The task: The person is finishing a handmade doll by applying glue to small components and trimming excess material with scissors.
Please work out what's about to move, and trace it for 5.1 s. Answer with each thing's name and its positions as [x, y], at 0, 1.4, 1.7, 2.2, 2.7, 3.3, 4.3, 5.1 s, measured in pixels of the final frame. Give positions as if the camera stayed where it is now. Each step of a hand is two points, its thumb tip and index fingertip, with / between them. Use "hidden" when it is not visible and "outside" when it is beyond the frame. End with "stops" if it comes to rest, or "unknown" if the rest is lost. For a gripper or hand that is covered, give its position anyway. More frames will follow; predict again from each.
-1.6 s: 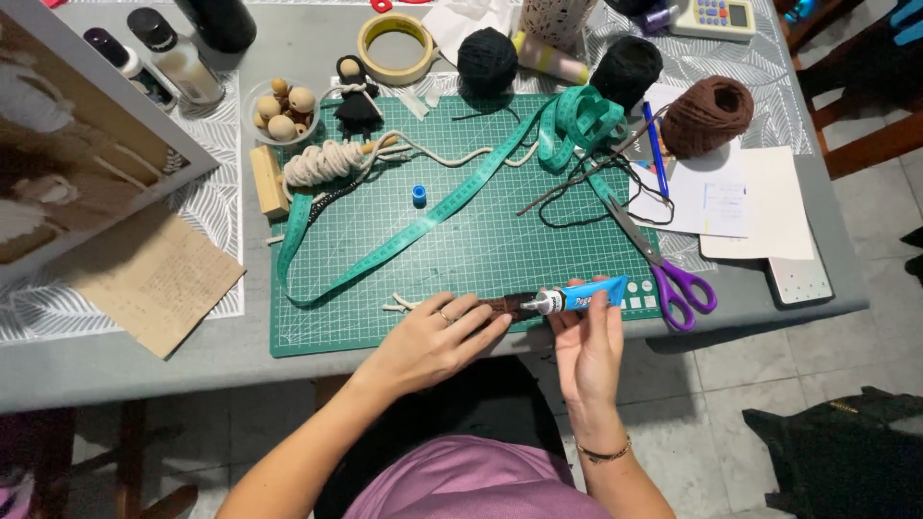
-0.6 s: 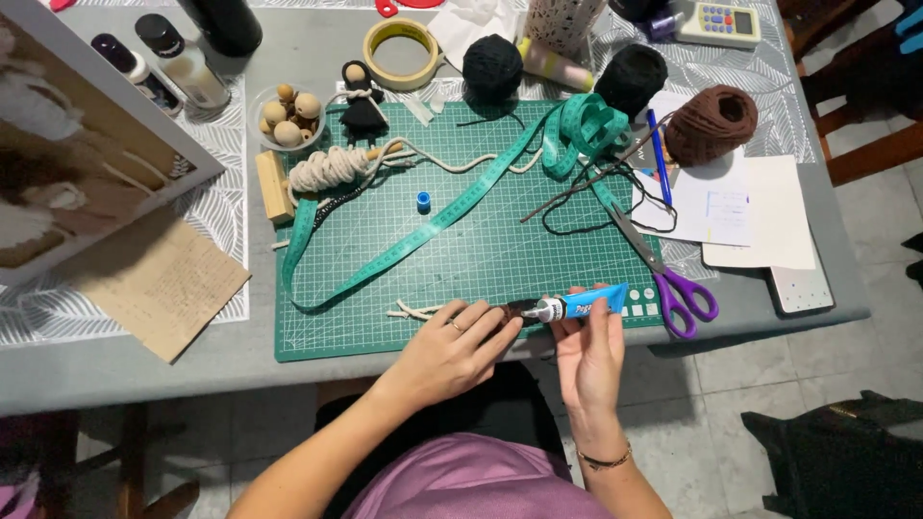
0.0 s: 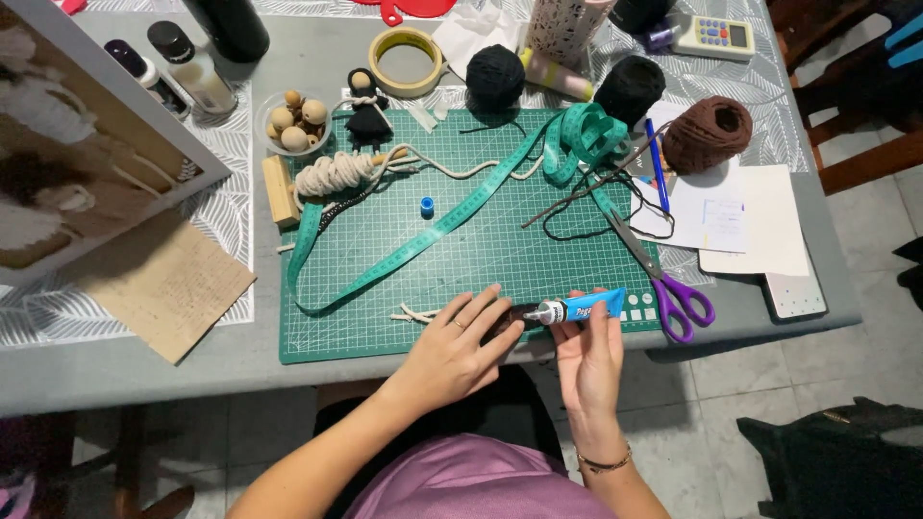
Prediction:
blue glue tube: [580, 308] [584, 306] [608, 315] [601, 317] [597, 314] [595, 310] [599, 310] [586, 300]
left hand: [501, 354]/[522, 323] [519, 328]/[525, 316] [518, 325]/[519, 319] [513, 326]/[514, 307] stops
right hand: [604, 307]/[596, 293] [610, 304]/[598, 290] [632, 317]/[632, 302] [612, 315]/[631, 301] [603, 311]/[622, 299] [605, 308]/[623, 296] [605, 309]/[627, 296] [591, 298]/[611, 279]

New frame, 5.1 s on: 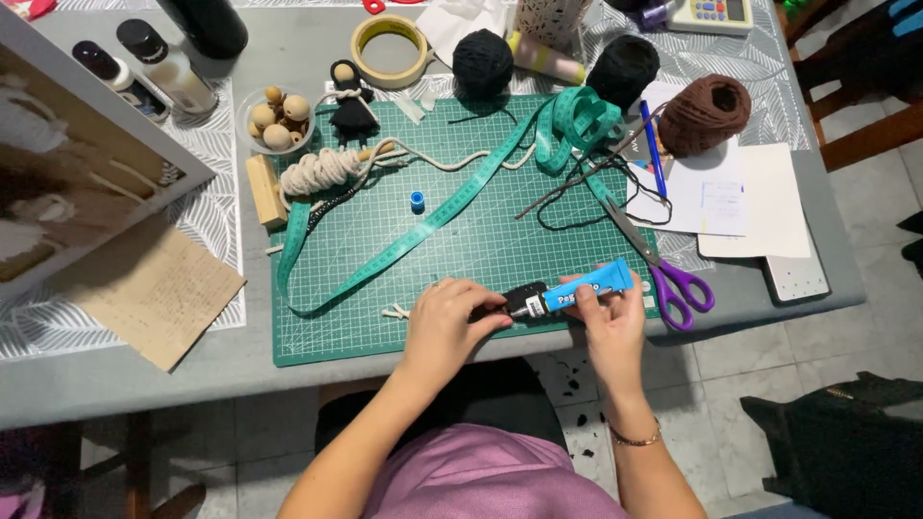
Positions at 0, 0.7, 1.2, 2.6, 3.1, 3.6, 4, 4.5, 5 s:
blue glue tube: [580, 290] [580, 279] [569, 276] [569, 281] [585, 277] [598, 258] [582, 276] [563, 54] [544, 51]
left hand: [507, 321]/[503, 303] [511, 316]/[501, 302] [510, 314]/[504, 303] [547, 349]/[517, 299] [545, 349]/[516, 298] [540, 349]/[513, 299] stops
right hand: [584, 288]/[604, 268] [600, 274]/[594, 262] [589, 274]/[581, 261] [588, 276]/[575, 263] [604, 273]/[595, 260] [618, 265]/[600, 251] [588, 288]/[571, 271] [545, 72]/[573, 41] [531, 62]/[552, 33]

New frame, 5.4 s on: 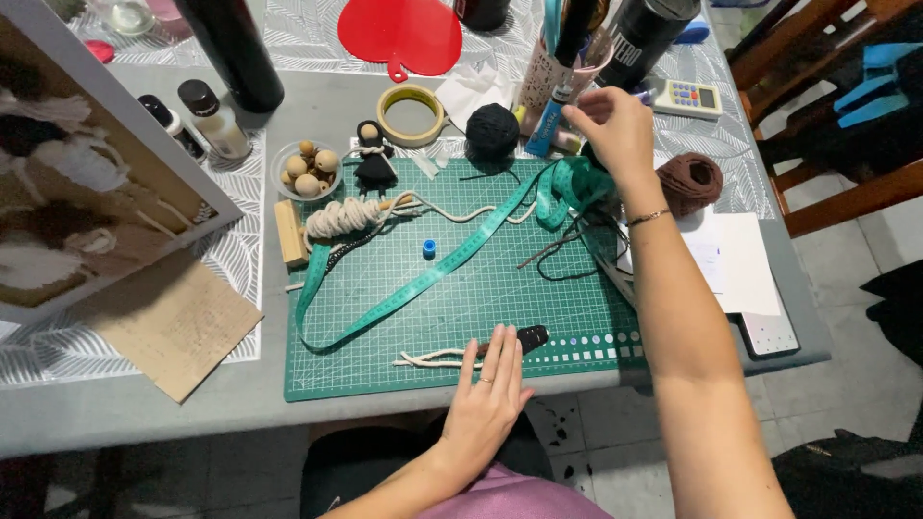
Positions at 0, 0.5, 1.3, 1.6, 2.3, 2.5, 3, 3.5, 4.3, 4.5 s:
left hand: [536, 386]/[521, 338] [537, 387]/[521, 340] [537, 393]/[519, 341] [539, 399]/[514, 345] [491, 381]/[471, 379] [525, 401]/[510, 349] [537, 410]/[517, 344] [520, 387]/[505, 345] [498, 386]/[482, 388] [482, 407]/[475, 385]
right hand: [562, 108]/[579, 102] [552, 112]/[567, 113] [557, 259]/[556, 243] [529, 363]/[518, 347] [519, 377]/[513, 344] [521, 380]/[515, 344] [551, 372]/[533, 334] [549, 368]/[532, 338] [542, 393]/[532, 354] outside/[796, 493]

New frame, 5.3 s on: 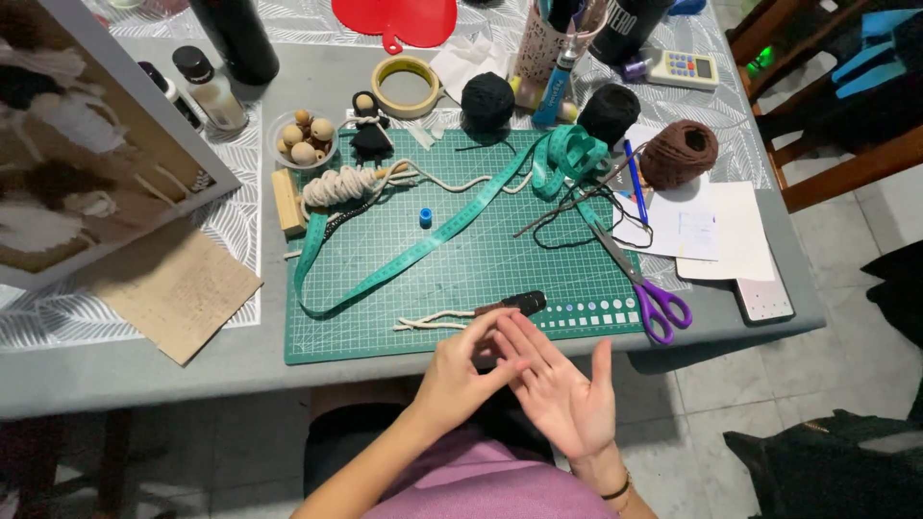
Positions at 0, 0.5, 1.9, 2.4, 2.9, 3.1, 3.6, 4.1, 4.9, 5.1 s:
left hand: [526, 362]/[517, 312] [517, 344]/[508, 354] [489, 314]/[500, 301] [525, 324]/[513, 334] [522, 341]/[509, 293] [544, 371]/[518, 303] [543, 358]/[520, 303] [538, 350]/[521, 307] [531, 344]/[519, 309] [530, 344]/[519, 308]
right hand: [607, 334]/[515, 318] [605, 339]/[513, 322] [620, 327]/[528, 310] [616, 333]/[527, 316] [634, 347]/[592, 336] [637, 351]/[593, 346] [559, 389]/[566, 381] [572, 419]/[564, 475] [516, 470]/[563, 473] [548, 451]/[559, 474]

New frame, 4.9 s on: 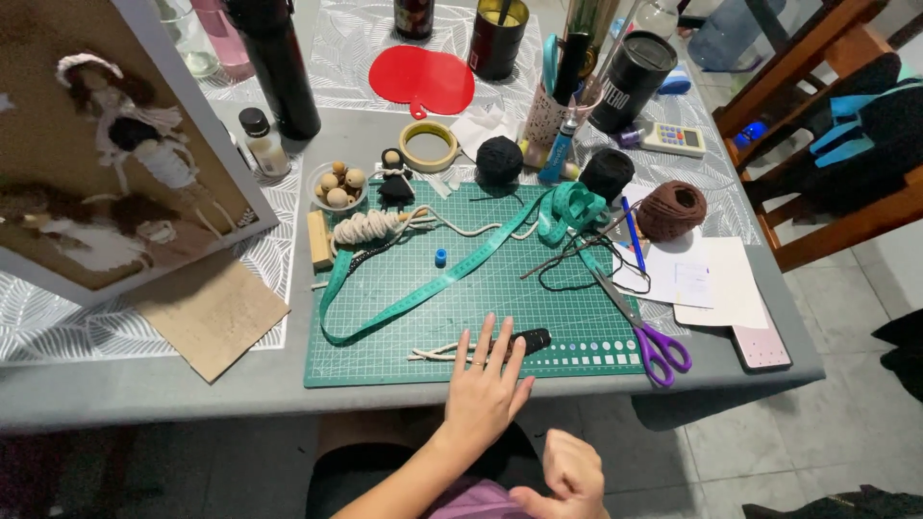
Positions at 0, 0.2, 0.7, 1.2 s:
right hand: [518, 487]/[563, 497] [549, 470]/[560, 499] stops

